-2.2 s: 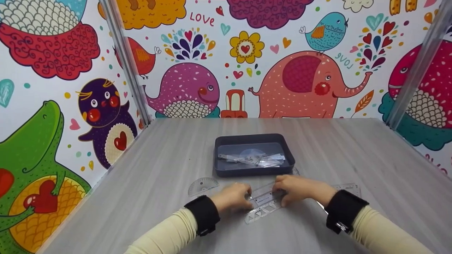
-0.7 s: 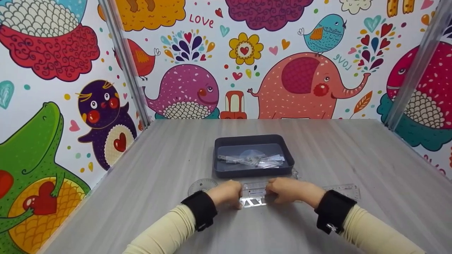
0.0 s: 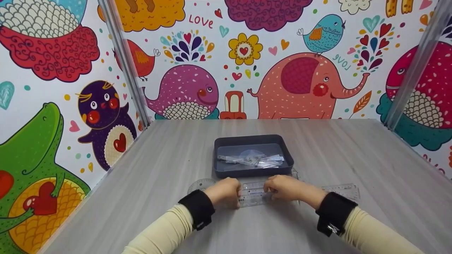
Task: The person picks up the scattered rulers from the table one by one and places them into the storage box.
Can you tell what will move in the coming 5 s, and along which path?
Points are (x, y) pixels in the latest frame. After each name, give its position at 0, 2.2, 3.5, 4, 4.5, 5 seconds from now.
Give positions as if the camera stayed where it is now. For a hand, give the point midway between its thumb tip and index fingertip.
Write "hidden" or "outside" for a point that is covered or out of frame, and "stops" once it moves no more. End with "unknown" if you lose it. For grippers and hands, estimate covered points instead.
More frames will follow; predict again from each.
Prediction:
clear shape-stencil ruler: (253, 200) (258, 157) stops
ruler with lilac-white stripe: (265, 195) (265, 195) (265, 195) (262, 192) (274, 191) (263, 192)
left hand: (236, 205) (244, 158) (238, 165) (245, 194) (248, 199) (247, 200)
right hand: (270, 197) (274, 156) (265, 164) (274, 195) (286, 196) (279, 200)

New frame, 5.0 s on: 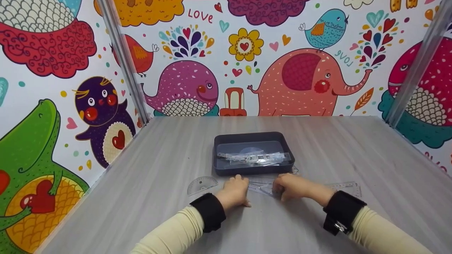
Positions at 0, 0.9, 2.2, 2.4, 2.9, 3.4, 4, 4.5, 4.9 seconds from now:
clear plastic ruler: (261, 186) (259, 188) hidden hidden hidden (265, 187) (266, 173) (256, 153) (254, 159)
left hand: (247, 199) (247, 201) (256, 202) (257, 202) (259, 199) (257, 195) (254, 177) (245, 155) (242, 159)
right hand: (280, 199) (273, 200) (267, 196) (270, 197) (272, 195) (277, 194) (279, 180) unknown

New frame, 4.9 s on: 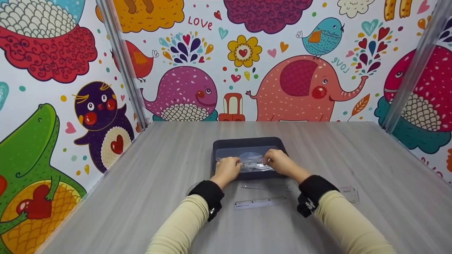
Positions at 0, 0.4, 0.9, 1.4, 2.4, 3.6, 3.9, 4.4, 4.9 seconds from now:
left hand: (240, 164) (240, 169) (240, 170) (241, 169) (232, 201) (236, 207) (240, 207) (236, 207) (235, 210)
right hand: (265, 166) (264, 170) (264, 169) (266, 167) (279, 199) (282, 204) (281, 203) (272, 202) (273, 202)

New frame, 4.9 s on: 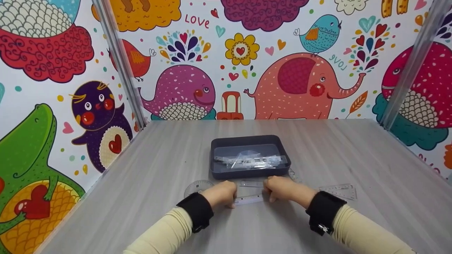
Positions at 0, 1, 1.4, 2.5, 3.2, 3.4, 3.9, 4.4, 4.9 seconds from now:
ruler with lilac-white stripe: (252, 199) (252, 200) (253, 196) (246, 163) stops
long clear stencil ruler: (308, 193) (308, 193) (308, 193) (308, 193) (308, 193) (308, 193) (308, 193) (310, 194) (300, 198)
left hand: (234, 208) (234, 209) (235, 204) (235, 167) (235, 169) (234, 167) (223, 170) (221, 187) (224, 188)
right hand: (271, 200) (269, 199) (274, 196) (259, 163) (259, 164) (262, 163) (282, 190) (298, 194) (294, 199)

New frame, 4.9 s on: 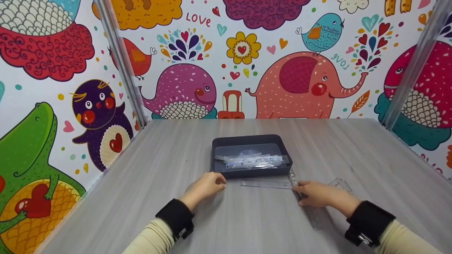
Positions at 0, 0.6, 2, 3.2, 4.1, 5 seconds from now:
long clear stencil ruler: (303, 199) (271, 203) (248, 192) (250, 192) (249, 192) (256, 169)
short narrow clear ruler: (266, 184) (250, 183) stops
left hand: (225, 188) (226, 188) (230, 201) (228, 200) (228, 198) (232, 174)
right hand: (296, 199) (281, 207) (258, 212) (278, 196) (276, 190) (284, 175)

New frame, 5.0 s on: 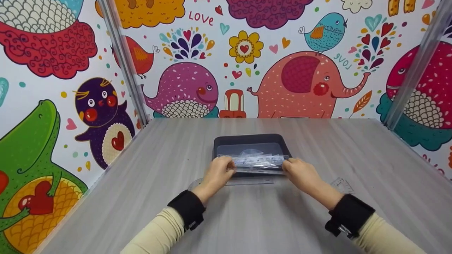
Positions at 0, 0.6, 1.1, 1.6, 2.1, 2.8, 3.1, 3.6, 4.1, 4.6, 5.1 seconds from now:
long clear stencil ruler: (258, 168) (255, 156) stops
clear triangular set square: (341, 186) (341, 186) (341, 186) (341, 186) (341, 186) (331, 189) (331, 189) (308, 197) (267, 200) (243, 197) (249, 197)
left hand: (234, 172) (228, 159) (230, 161) (232, 163) (223, 167) (214, 182) (215, 182) (218, 183) (228, 185) (235, 198) (237, 203)
right hand: (285, 174) (279, 155) (274, 159) (274, 160) (289, 170) (328, 193) (332, 193) (309, 198) (272, 202) (250, 203) (261, 200)

